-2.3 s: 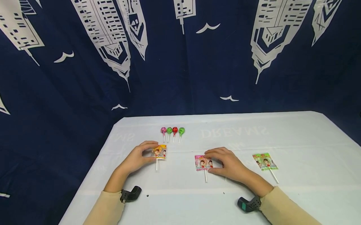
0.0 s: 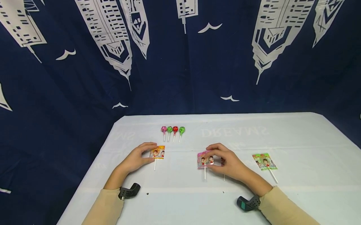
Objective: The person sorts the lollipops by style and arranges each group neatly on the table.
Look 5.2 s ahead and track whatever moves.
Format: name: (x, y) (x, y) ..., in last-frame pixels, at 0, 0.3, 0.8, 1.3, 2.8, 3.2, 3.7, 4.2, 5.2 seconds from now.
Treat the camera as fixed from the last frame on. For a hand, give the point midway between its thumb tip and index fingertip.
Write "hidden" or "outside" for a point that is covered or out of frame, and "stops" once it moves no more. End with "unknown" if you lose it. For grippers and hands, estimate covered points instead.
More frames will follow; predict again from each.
flat lollipop in pink wrapper: (205, 160) (204, 158) (186, 151) (174, 152) stops
right hand: (210, 163) (208, 160) (189, 153) (176, 153) (177, 155) (177, 155) (183, 153) (206, 155) (229, 162)

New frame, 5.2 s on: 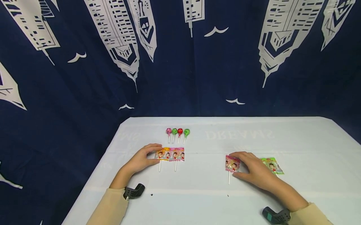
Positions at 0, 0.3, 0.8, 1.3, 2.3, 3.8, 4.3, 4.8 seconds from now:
flat lollipop in pink wrapper: (232, 164) (232, 164) (233, 164) (233, 163) (228, 156) (187, 154) stops
right hand: (235, 165) (235, 165) (236, 166) (236, 165) (230, 158) (190, 155) stops

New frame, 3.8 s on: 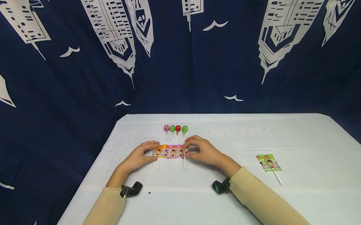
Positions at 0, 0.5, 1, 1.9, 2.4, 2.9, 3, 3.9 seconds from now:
right hand: (189, 153) (190, 154) (191, 153) (215, 148) (246, 153) (268, 158) (269, 158) (268, 161)

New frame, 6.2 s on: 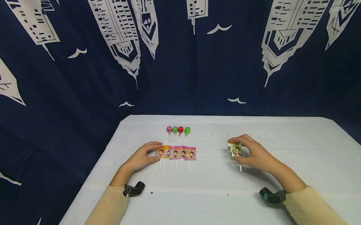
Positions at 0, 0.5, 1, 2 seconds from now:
flat lollipop in green wrapper: (236, 150) (212, 152) (201, 154) (202, 155)
right hand: (234, 151) (211, 153) (201, 154) (200, 154)

